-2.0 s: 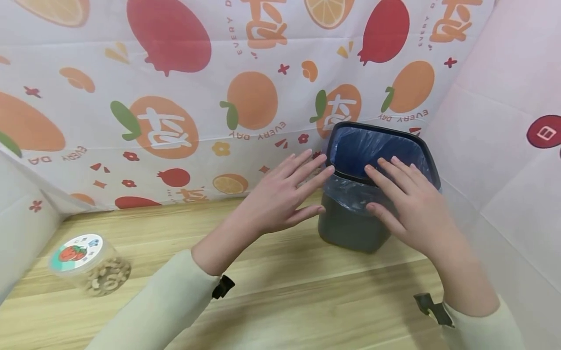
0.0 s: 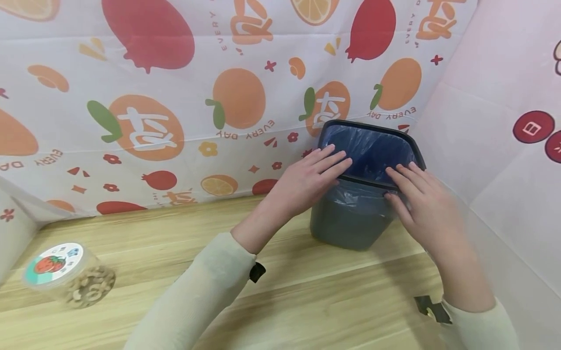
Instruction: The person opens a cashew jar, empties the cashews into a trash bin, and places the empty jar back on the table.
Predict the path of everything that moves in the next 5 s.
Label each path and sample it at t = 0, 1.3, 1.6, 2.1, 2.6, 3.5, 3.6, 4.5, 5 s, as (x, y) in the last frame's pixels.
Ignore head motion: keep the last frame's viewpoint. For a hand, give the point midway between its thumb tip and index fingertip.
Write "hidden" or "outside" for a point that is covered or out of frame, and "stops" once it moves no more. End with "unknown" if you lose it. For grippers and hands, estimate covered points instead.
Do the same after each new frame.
dark trash bin with blue liner: (362, 185) (345, 187) (340, 188) (334, 188) (325, 189) (310, 190) (308, 190) (295, 189) (285, 191)
left hand: (330, 174) (310, 181) (304, 183) (298, 185) (286, 186) (269, 186) (269, 187) (254, 189) (245, 191)
right hand: (373, 183) (359, 186) (353, 188) (347, 190) (337, 189) (321, 189) (321, 189) (307, 189) (298, 190)

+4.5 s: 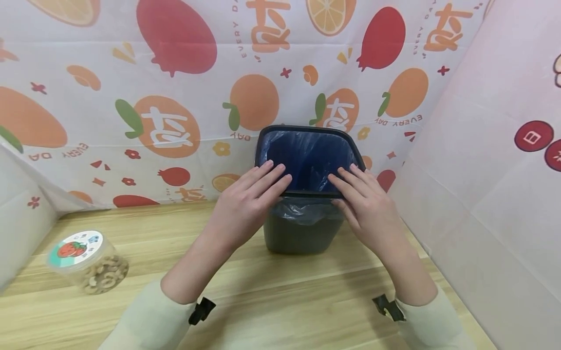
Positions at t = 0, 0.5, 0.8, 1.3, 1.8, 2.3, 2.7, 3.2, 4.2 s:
dark trash bin with blue liner: (307, 189) (298, 190) (292, 190) (287, 190) (280, 191) (272, 193) (268, 196) (262, 191) (264, 190)
left hand: (268, 188) (260, 189) (255, 190) (247, 191) (240, 194) (231, 197) (228, 201) (221, 194) (225, 189)
right hand: (318, 189) (309, 189) (304, 190) (296, 189) (289, 190) (281, 191) (280, 193) (271, 187) (272, 183)

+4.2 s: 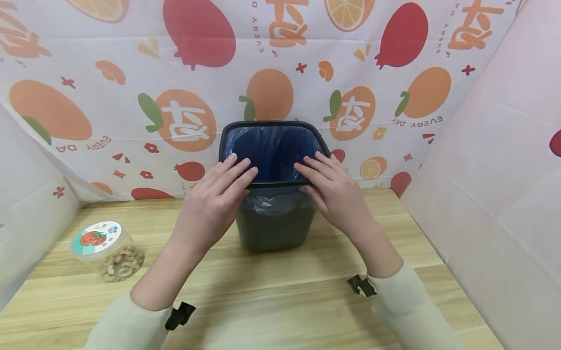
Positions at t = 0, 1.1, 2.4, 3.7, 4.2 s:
left hand: (236, 181) (236, 175) (155, 225) (90, 233) (102, 234)
right hand: (283, 178) (281, 172) (217, 242) (103, 254) (97, 252)

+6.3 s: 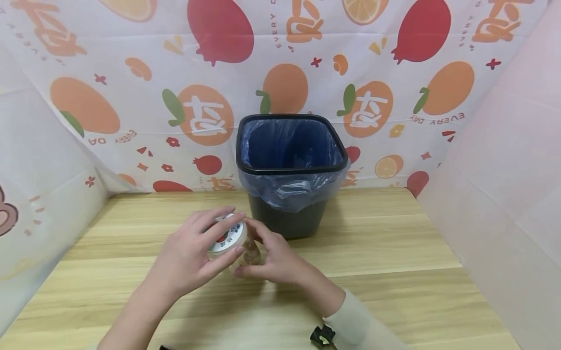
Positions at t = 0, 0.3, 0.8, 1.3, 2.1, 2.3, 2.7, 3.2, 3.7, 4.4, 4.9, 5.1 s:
clear plastic cashew jar: (245, 247) (264, 249) (281, 255) (282, 260) (282, 258) (281, 256) (278, 252) (280, 266) (278, 263) (273, 252) (268, 258) (270, 260)
round jar lid with printed label: (227, 235) (251, 234) (260, 244) (259, 249) (258, 247) (256, 245) (252, 240) (255, 248) (257, 247) (254, 237) (246, 234) (248, 237)
left hand: (228, 233) (246, 229) (259, 249) (257, 254) (257, 251) (255, 248) (253, 244) (256, 248) (255, 248) (247, 234) stops
right hand: (221, 245) (240, 244) (258, 255) (259, 258) (258, 256) (255, 255) (251, 253) (256, 253) (254, 255) (246, 253) (252, 246) (253, 250)

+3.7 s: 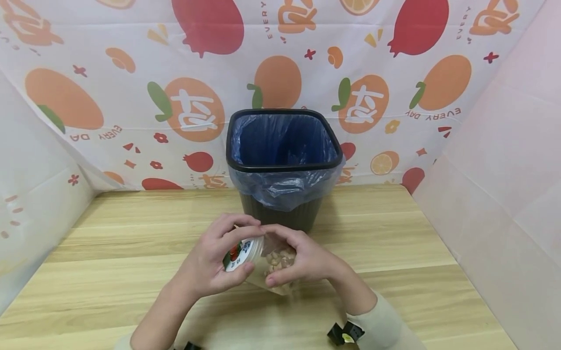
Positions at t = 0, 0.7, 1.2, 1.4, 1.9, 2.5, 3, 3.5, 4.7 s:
clear plastic cashew jar: (270, 264) (265, 253) (260, 259) (261, 261) (263, 258) (269, 260) (270, 254) (270, 260) (271, 261)
round jar lid with printed label: (242, 253) (241, 242) (231, 240) (232, 244) (234, 240) (240, 250) (240, 242) (241, 251) (241, 252)
left hand: (245, 249) (237, 235) (230, 233) (233, 236) (234, 233) (232, 249) (233, 240) (234, 253) (234, 254)
right hand: (245, 257) (237, 254) (243, 247) (243, 251) (244, 249) (252, 250) stops

